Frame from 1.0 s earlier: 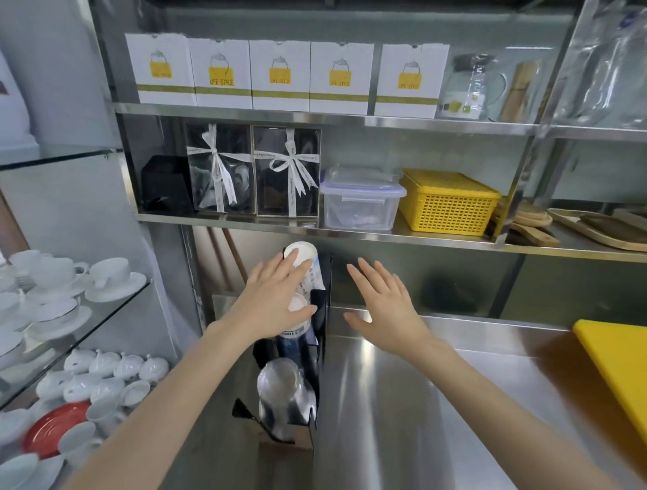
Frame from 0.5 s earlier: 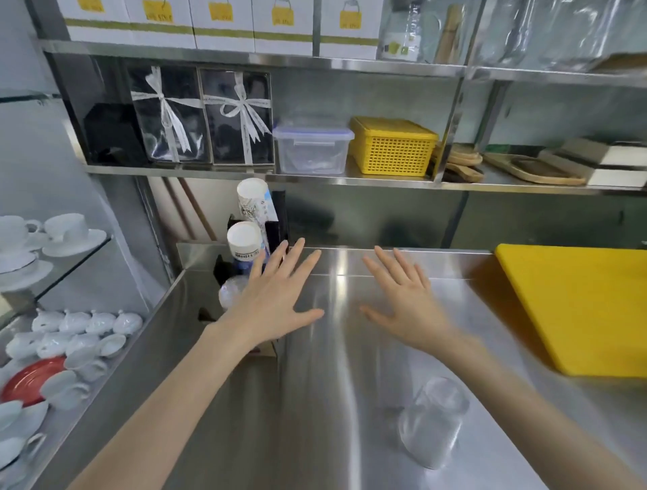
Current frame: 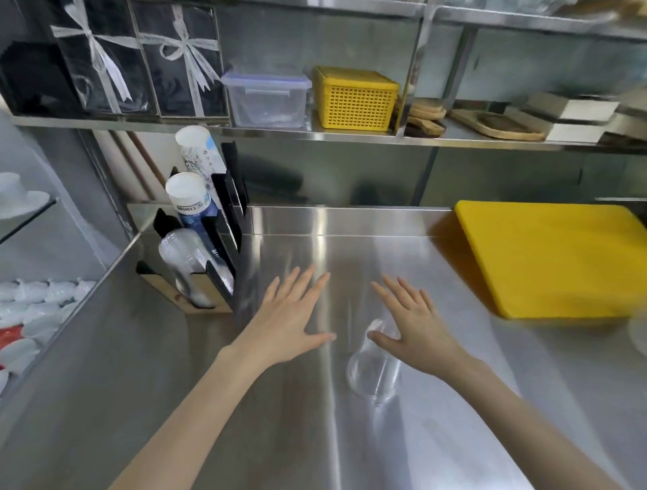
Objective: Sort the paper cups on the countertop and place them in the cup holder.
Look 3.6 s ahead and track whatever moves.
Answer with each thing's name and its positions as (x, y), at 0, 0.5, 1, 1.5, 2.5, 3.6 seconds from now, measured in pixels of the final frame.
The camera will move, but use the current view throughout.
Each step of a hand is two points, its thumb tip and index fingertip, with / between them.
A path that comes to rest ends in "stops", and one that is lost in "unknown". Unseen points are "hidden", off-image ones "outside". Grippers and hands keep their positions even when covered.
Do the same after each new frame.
clear plastic cup: (376, 362) (376, 362) (379, 354) (345, 328) (170, 222) (178, 249)
left hand: (338, 331)/(329, 267) (381, 374)/(359, 318) (382, 375)/(365, 334) (354, 354)/(333, 316) (178, 249)/(147, 205) (177, 262)/(151, 219)
right hand: (367, 326)/(373, 276) (382, 362)/(382, 309) (378, 365)/(388, 311) (344, 343)/(357, 287) (157, 233)/(176, 179) (181, 260)/(193, 220)

